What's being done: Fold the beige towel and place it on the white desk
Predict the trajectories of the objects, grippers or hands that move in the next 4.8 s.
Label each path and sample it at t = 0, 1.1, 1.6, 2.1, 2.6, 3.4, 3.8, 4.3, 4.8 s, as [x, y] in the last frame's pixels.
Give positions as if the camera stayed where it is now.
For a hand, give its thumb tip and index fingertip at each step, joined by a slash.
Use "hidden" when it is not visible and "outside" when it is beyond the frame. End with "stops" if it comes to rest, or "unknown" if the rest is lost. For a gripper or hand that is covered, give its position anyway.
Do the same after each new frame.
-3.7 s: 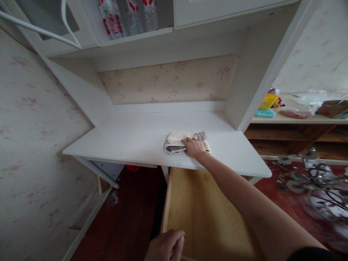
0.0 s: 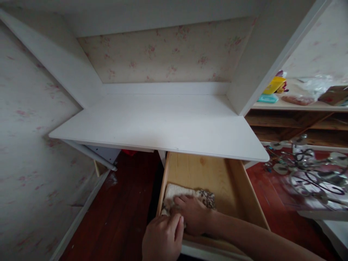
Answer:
beige patterned towel: hidden [193, 166] [217, 177] [222, 212] [187, 199] [191, 166] [212, 168] [200, 185] [185, 206]

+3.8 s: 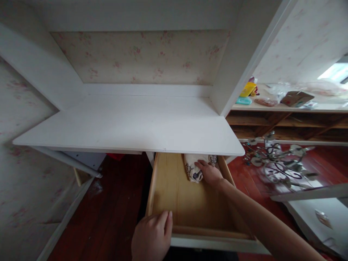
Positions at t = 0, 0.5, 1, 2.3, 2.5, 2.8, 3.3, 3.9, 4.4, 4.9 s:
beige patterned towel: [198, 166] [188, 183] [175, 204] [196, 166] [202, 168] [207, 199] [179, 203] [181, 189] [173, 166] [172, 159]
left hand: [167, 214]/[167, 223] [168, 218]/[168, 225] [167, 220]/[167, 227] [169, 219]/[168, 228] [169, 219]/[168, 229] [168, 219]/[169, 228] [167, 219]/[168, 225] [167, 221]/[167, 230] [166, 220]/[167, 231] [166, 217]/[166, 224]

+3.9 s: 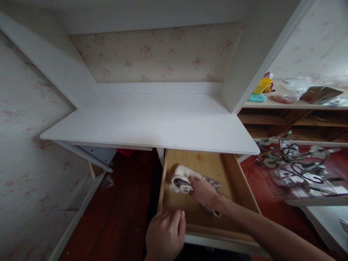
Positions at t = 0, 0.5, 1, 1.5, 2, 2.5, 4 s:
beige patterned towel: [191, 186] [183, 163] [181, 156] [211, 159] [202, 176] [205, 180] [219, 216]
right hand: [192, 191]/[188, 182] [185, 155]/[182, 154] [181, 145]/[183, 145] [214, 152]/[219, 152] [203, 169]/[200, 165] [210, 185]/[209, 190] [230, 228]/[223, 224]

